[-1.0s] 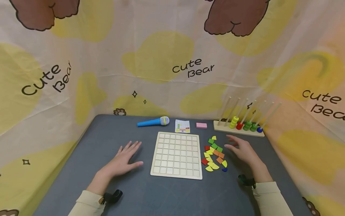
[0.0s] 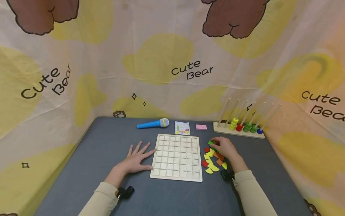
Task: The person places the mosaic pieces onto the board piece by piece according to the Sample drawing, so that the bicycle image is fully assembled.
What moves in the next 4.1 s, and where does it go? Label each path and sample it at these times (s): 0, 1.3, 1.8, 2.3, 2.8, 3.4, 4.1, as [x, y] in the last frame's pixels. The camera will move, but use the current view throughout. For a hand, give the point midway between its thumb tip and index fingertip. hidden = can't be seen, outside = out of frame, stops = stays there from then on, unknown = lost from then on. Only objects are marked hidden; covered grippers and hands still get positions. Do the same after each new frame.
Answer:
green square mosaic tile: [211, 143] [201, 138] [192, 138] [185, 140] [177, 141] [168, 145] [166, 148]
right hand: [209, 144] [200, 139] [192, 139] [183, 140] [176, 141] [167, 145] [164, 147]

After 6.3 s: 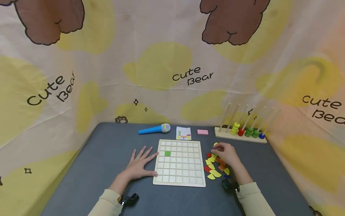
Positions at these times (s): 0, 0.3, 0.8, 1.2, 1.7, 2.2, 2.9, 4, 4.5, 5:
green square mosaic tile: hidden hidden [215, 152] [213, 150] [206, 147] [195, 146] [179, 150] [168, 158] stops
right hand: [211, 150] [214, 152] [215, 153] [213, 151] [205, 147] [194, 146] [178, 151] [166, 157] stops

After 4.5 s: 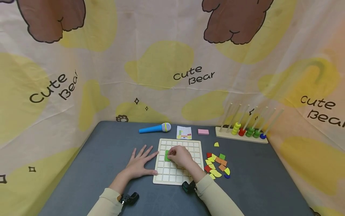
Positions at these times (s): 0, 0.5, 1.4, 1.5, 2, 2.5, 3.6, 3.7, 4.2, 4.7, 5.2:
green square mosaic tile: [222, 157] [222, 157] [222, 157] [222, 157] hidden hidden [221, 156] [222, 156] [222, 156] [218, 144] [205, 142]
right hand: [165, 157] [166, 157] [181, 150] [183, 149] [195, 148] [207, 149] [221, 157] [221, 156] [221, 156] [217, 145] [205, 142]

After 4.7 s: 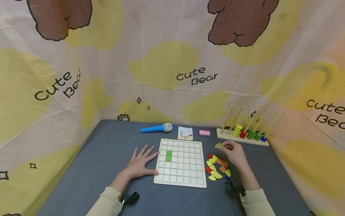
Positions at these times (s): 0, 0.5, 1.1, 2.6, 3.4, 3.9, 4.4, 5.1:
green square mosaic tile: [219, 145] [207, 144] [195, 146] [171, 156] [168, 164] stops
right hand: [218, 147] [207, 143] [193, 146] [168, 156] [166, 163] [166, 164] [175, 155] [186, 151]

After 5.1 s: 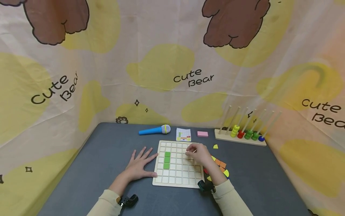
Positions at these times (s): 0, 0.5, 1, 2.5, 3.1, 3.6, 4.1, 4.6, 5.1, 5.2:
green square mosaic tile: [167, 166] [167, 166] [167, 166] [174, 160] [209, 153] [218, 153] stops
yellow quarter-circle mosaic tile: [216, 147] [216, 147] [216, 147] [216, 147] [216, 147] [216, 147] [215, 147] [216, 146] [212, 144] [210, 143]
right hand: [184, 153] [188, 154] [167, 166] [173, 159] [209, 151] [218, 153] [214, 146] [215, 148] [209, 144] [208, 145]

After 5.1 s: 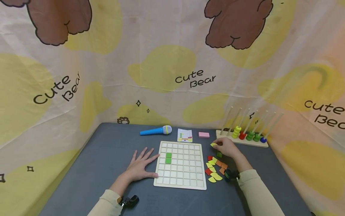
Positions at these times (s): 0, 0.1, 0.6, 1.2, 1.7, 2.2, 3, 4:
yellow quarter-circle mosaic tile: [213, 145] [211, 144] [199, 147] [183, 152] [175, 154] stops
right hand: [211, 145] [209, 146] [197, 148] [182, 153] [173, 155] [172, 156] [182, 152] [205, 152]

